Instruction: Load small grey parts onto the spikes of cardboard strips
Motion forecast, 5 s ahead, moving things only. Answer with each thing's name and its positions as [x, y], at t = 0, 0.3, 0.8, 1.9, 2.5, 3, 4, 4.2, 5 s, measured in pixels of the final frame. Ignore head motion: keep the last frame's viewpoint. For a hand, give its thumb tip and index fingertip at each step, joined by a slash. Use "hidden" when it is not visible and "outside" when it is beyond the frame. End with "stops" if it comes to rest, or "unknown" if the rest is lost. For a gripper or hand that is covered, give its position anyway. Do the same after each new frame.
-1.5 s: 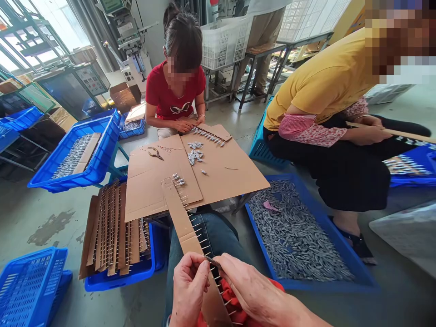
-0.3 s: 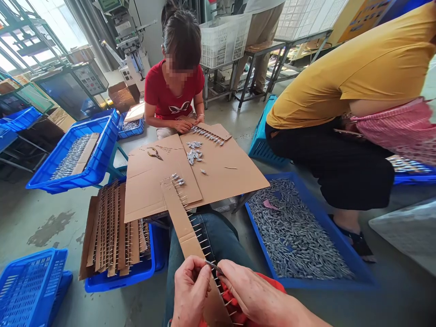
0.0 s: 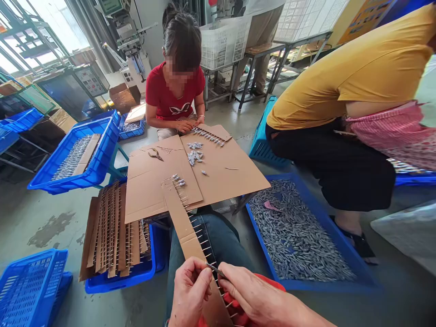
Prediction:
red-handled pliers: [218, 271] [217, 268] [215, 266] [219, 270] [229, 287] [240, 281] [237, 291] [238, 294] [227, 278]
left hand: [211, 266]/[210, 276] [210, 263]/[210, 272] [210, 263]/[210, 273] [211, 269]/[212, 278] [218, 287]/[221, 306] [220, 296]/[223, 317] [227, 295]/[223, 317] [231, 298]/[226, 319] [215, 287]/[221, 299]
right hand: [226, 285]/[224, 294] [228, 287]/[225, 293] [231, 290]/[214, 273] [232, 289]/[214, 272] [231, 293]/[223, 305] [236, 268]/[239, 284] [231, 291]/[236, 306] [228, 298]/[234, 309] [239, 291]/[223, 283]

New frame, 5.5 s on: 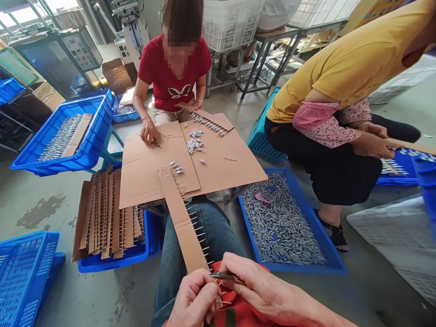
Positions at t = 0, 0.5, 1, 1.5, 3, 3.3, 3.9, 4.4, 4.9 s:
red-handled pliers: [229, 278] [279, 213] [228, 172] stops
wooden toothpick spike: hidden [208, 286] [194, 257] [194, 250] [195, 258] [196, 260] stops
left hand: [215, 282]/[216, 298] [209, 291]/[211, 307] [193, 261]/[200, 265] [194, 253]/[199, 262] [195, 254]/[194, 260] [194, 258]/[192, 267] [195, 260]/[195, 273] [181, 252]/[185, 259] [194, 261]/[197, 270]
right hand: [227, 279]/[228, 289] [262, 213]/[269, 225] [226, 174]/[226, 176] [190, 248]/[193, 253] [196, 257]/[198, 269] [201, 261]/[202, 273] [204, 277]/[210, 275] [200, 266]/[208, 277] [200, 265]/[204, 277]

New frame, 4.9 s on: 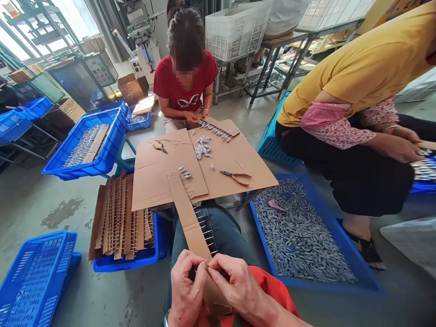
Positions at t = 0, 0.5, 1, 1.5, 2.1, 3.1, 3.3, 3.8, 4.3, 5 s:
spiked cardboard strip: [195, 238] [195, 239] [194, 238] [194, 235] [193, 235] [192, 232] [189, 227] [185, 218] [181, 216] [178, 216]
wooden toothpick spike: [206, 264] [206, 264] [204, 265] [206, 257] [207, 252] [204, 236] [207, 230] [186, 181] [182, 188] hidden
left hand: [203, 263]/[206, 273] [202, 264]/[203, 276] [198, 262]/[200, 275] [197, 253]/[201, 253] [204, 253]/[207, 261] [206, 246]/[208, 259] [194, 228]/[193, 231] [178, 202]/[176, 202] [174, 206]/[171, 200] [172, 208]/[169, 199]
right hand: [209, 268]/[213, 281] [210, 267]/[212, 280] [207, 269]/[209, 280] [212, 258]/[209, 265] [205, 258]/[206, 272] [206, 242]/[208, 247] [209, 220]/[212, 229] [188, 175]/[190, 178] [184, 174]/[184, 178] [181, 175]/[181, 178]

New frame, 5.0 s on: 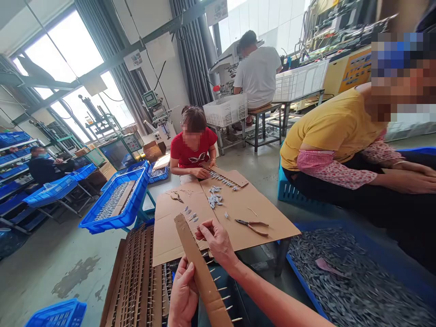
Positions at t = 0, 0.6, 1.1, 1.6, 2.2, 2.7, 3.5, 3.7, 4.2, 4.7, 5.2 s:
spiked cardboard strip: [202, 274] [201, 274] [198, 276] [204, 273] [210, 273] stops
small grey part: [226, 215] [226, 215] [226, 215] [226, 215] [226, 212] [219, 224] [211, 228] stops
left hand: [194, 262]/[190, 252] [193, 261]/[190, 249] [182, 229]/[182, 227] [191, 228]/[191, 226] [201, 230]/[202, 229] [204, 230]/[208, 230] [204, 231]/[209, 229] [205, 231]/[208, 230] [209, 233]/[210, 230] [209, 232]/[209, 231] [205, 232]/[207, 229]
right hand: [200, 224]/[200, 228] [197, 224]/[199, 229] [191, 226]/[194, 232] [199, 226]/[201, 231] [220, 220]/[222, 217] [220, 222]/[217, 228] [215, 227]/[212, 233] [213, 228]/[212, 231] [212, 226]/[214, 233] [209, 226]/[214, 235] [226, 206]/[223, 205]

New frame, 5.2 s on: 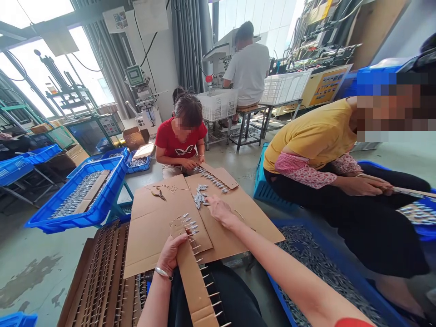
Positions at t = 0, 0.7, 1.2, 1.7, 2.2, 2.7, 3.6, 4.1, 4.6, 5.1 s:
spiked cardboard strip: [192, 280] [197, 288] [196, 288] [197, 287] [197, 287] [196, 285] [198, 285] [199, 296] [197, 299] [197, 300]
small grey part: hidden [209, 232] [200, 238] [198, 237] [199, 237] [198, 237] [200, 236] [199, 240] stops
left hand: [188, 235]/[189, 230] [191, 238]/[193, 233] [192, 242]/[195, 235] [192, 242]/[194, 234] [195, 242]/[194, 232] [195, 242]/[194, 233] [194, 247]/[196, 237] [193, 252]/[194, 242] [191, 254]/[192, 241] [190, 255]/[191, 243]
right hand: [210, 205]/[207, 204] [207, 231]/[208, 232] [203, 233]/[206, 237] [201, 233]/[205, 238] [199, 236]/[204, 241] [199, 234]/[203, 241] [201, 206]/[197, 207] [212, 246]/[209, 248] [207, 248]/[204, 249] [206, 249]/[204, 252]

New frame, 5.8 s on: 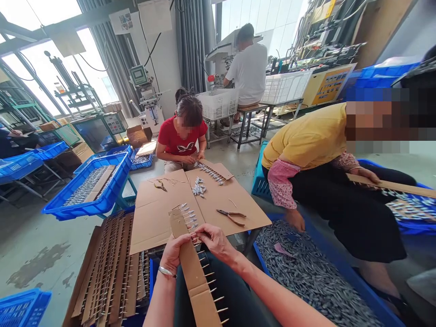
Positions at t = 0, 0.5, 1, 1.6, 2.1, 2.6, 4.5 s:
spiked cardboard strip: [194, 273] [189, 268] [194, 275] [200, 278] [200, 278] [201, 279] [190, 255]
small grey part: hidden [205, 196] [208, 219] [206, 235] [205, 234] [204, 233] hidden
left hand: [192, 235]/[191, 229] [185, 235]/[186, 231] [190, 241]/[193, 236] [197, 242]/[199, 236] [196, 242]/[198, 237] [197, 242]/[198, 236] [177, 221]/[180, 218]
right hand: [197, 233]/[193, 236] [205, 200]/[204, 200] [208, 214]/[206, 218] [208, 229]/[207, 237] stops

